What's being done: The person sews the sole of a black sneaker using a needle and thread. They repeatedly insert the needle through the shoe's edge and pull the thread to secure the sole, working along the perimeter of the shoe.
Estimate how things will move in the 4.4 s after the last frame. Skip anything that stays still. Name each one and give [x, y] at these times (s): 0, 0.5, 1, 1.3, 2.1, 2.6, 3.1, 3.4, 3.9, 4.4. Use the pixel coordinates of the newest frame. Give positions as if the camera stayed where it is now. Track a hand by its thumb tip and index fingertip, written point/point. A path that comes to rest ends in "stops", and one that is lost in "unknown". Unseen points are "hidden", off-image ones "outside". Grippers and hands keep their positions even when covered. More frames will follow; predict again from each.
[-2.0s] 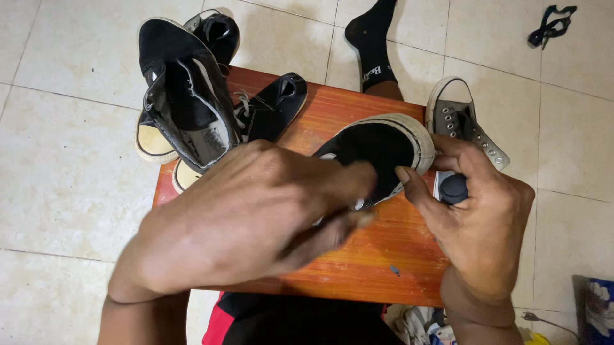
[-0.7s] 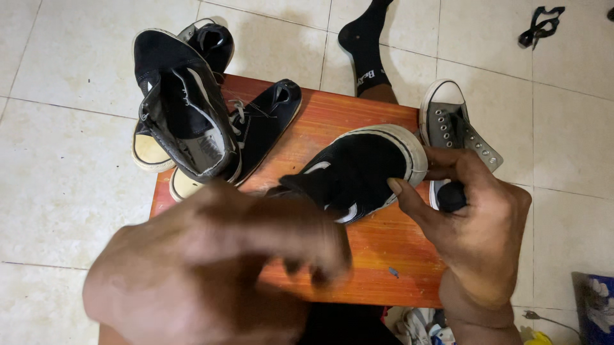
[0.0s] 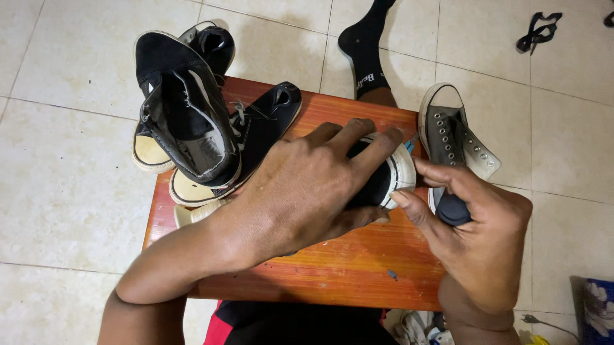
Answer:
black sneaker with white sole: [380, 182] [376, 179] [380, 180] [381, 188] [379, 188] [380, 186] [373, 171] [368, 166] [373, 173] [371, 175]
sewing awl with black handle: [453, 209] [446, 217] [443, 210] [454, 213] [479, 223] [479, 234] [475, 201] [443, 206] [474, 220] [450, 213]
strand of white thread: hidden [399, 177] [405, 175] [409, 189] [409, 203] [408, 207] [412, 166] [398, 172] [400, 178] [407, 173]
left hand: [383, 217]/[398, 133] [384, 212]/[381, 132] [388, 210]/[383, 134] [399, 224]/[392, 138] [396, 216]/[385, 136] [394, 214]/[389, 134] [402, 194]/[368, 126] [396, 188]/[359, 122] [393, 200]/[379, 122] [393, 198]/[378, 124]
right hand: [396, 192]/[418, 162] [397, 174]/[411, 166] [416, 168]/[417, 178] [411, 194]/[423, 207] [444, 223]/[440, 235] [446, 237]/[444, 252] [421, 175]/[448, 174] [397, 188]/[397, 187] [447, 205]/[427, 212] [421, 164]/[422, 167]

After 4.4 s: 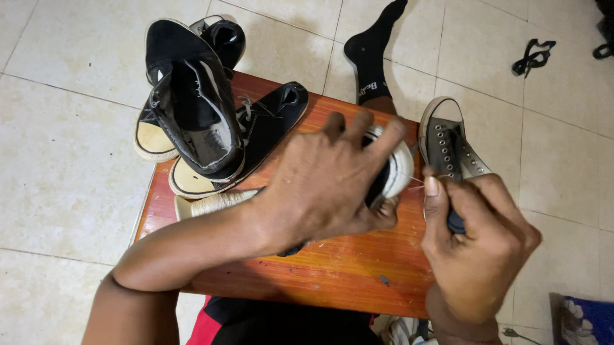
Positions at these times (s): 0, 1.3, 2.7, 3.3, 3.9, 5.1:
black sneaker with white sole: [380, 180] [388, 199] [385, 193] [383, 191] stops
sewing awl with black handle: [456, 221] [501, 234] [490, 213] [483, 184] [454, 211] [460, 209]
strand of white thread: [416, 180] [426, 206] hidden hidden hidden hidden
left hand: [399, 204]/[391, 131] [412, 221]/[409, 152] [411, 215]/[404, 143] [411, 215]/[402, 143] [413, 211]/[398, 141] [413, 209]/[397, 139]
right hand: [431, 173]/[431, 176] [451, 199]/[469, 227] [508, 210]/[548, 142] [485, 205]/[506, 138] [439, 224]/[436, 187] [436, 211]/[448, 182]

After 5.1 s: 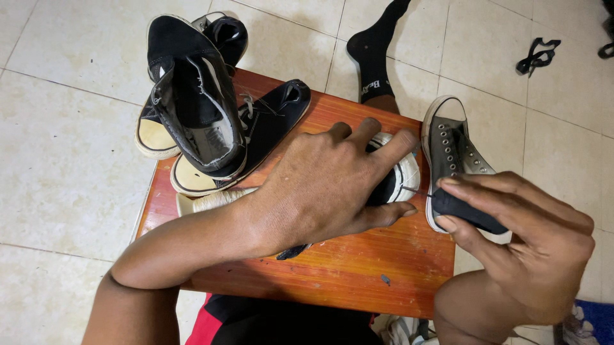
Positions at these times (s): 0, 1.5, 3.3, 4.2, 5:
sewing awl with black handle: [464, 209] [473, 218] hidden [467, 221] [464, 235]
left hand: [416, 209]/[401, 138] [416, 213]/[400, 144] [415, 207]/[395, 140] [418, 214]/[405, 145] [416, 217]/[406, 149]

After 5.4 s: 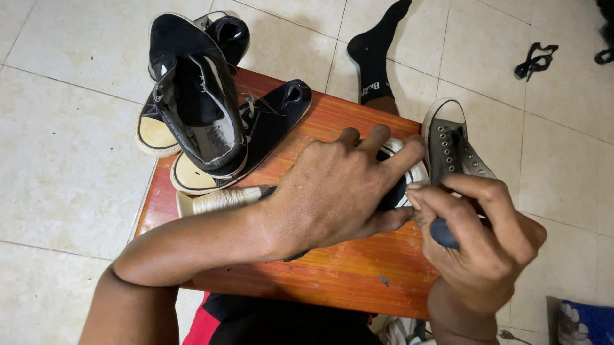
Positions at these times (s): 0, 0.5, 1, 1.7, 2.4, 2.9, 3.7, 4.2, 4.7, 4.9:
black sneaker with white sole: [393, 193] [391, 192] [392, 192] [391, 193] [390, 192] [389, 189] [388, 188] [385, 183] [377, 178] [367, 182]
sewing awl with black handle: [444, 232] [569, 262] [503, 237] [554, 255] [476, 243] [447, 238] [454, 229] [458, 220] [458, 199] [459, 201]
strand of white thread: [441, 193] [466, 200] [465, 199] [464, 198] [417, 203] [410, 195] [405, 192] hidden hidden hidden
left hand: [410, 213]/[407, 148] [421, 210]/[405, 144] [421, 212]/[404, 145] [420, 213]/[404, 146] [411, 214]/[403, 145] [402, 213]/[402, 140] [407, 215]/[400, 138] [408, 213]/[399, 135] [369, 198]/[343, 180] [333, 173]/[321, 183]
right hand: [427, 176]/[417, 190] [543, 202]/[540, 207] [464, 184]/[477, 164] [541, 198]/[525, 219] [413, 196]/[432, 186] [422, 186]/[422, 192] [407, 185]/[419, 188] [415, 187]/[431, 177] [408, 172]/[434, 148] [408, 174]/[433, 149]

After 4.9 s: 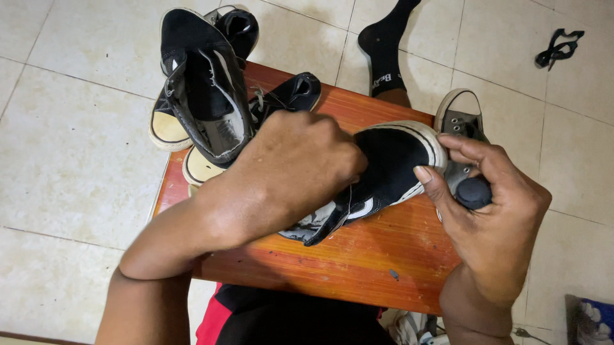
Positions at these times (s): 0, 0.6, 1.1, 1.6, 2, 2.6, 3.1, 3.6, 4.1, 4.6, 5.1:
black sneaker with white sole: [377, 172] [377, 174] [392, 155] [399, 159] [368, 180] [370, 183] [373, 182] [364, 183] stops
sewing awl with black handle: [473, 192] [475, 191] [472, 191] [473, 193] [476, 195] [475, 205] [474, 204] [478, 208] [473, 212] [478, 208] [477, 206]
strand of white thread: hidden [348, 196] [376, 225] hidden hidden hidden hidden hidden hidden hidden hidden
left hand: [343, 164]/[330, 174] [329, 163]/[333, 170] [336, 257]/[374, 259] [391, 289]/[351, 242] [314, 181]/[324, 194] [323, 173]/[331, 192] [330, 175]/[335, 196] [329, 208]/[339, 188] [330, 193]/[333, 191] [308, 234]/[317, 207] [323, 222]/[334, 208]
right hand: [420, 165]/[447, 139] [422, 165]/[448, 140] [424, 163]/[448, 141] [425, 163]/[448, 141] [427, 170]/[449, 141] [427, 174]/[448, 150] [428, 174]/[448, 148] [426, 178]/[445, 152] stops

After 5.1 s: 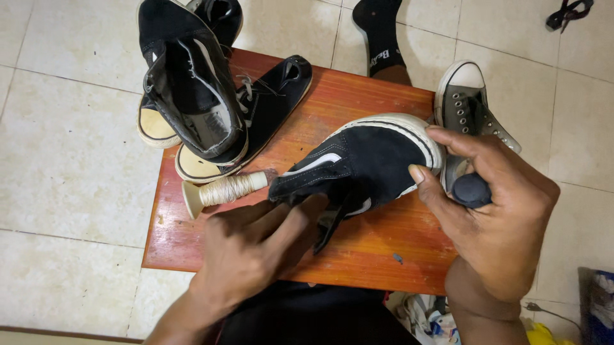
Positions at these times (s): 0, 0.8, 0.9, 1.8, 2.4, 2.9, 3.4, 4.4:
black sneaker with white sole: [353, 172] [349, 174] [346, 177] [350, 177] [352, 184] [350, 178] [333, 189] [322, 187]
sewing awl with black handle: [471, 190] [466, 194] [466, 198] [463, 200] [471, 208] [453, 211] [449, 200] [447, 201]
left hand: [312, 214]/[322, 199] [321, 195]/[292, 187] [308, 182]/[287, 145] [320, 213]/[310, 172] [297, 225]/[309, 217] [369, 206]/[352, 129] [373, 181]/[389, 105] [365, 171]/[375, 98]
right hand: [415, 161]/[434, 132] [411, 163]/[431, 134] [407, 169]/[429, 138] [407, 171]/[426, 138] [400, 189]/[428, 143] [379, 206]/[412, 143] [383, 198]/[423, 132] [381, 176]/[405, 167]

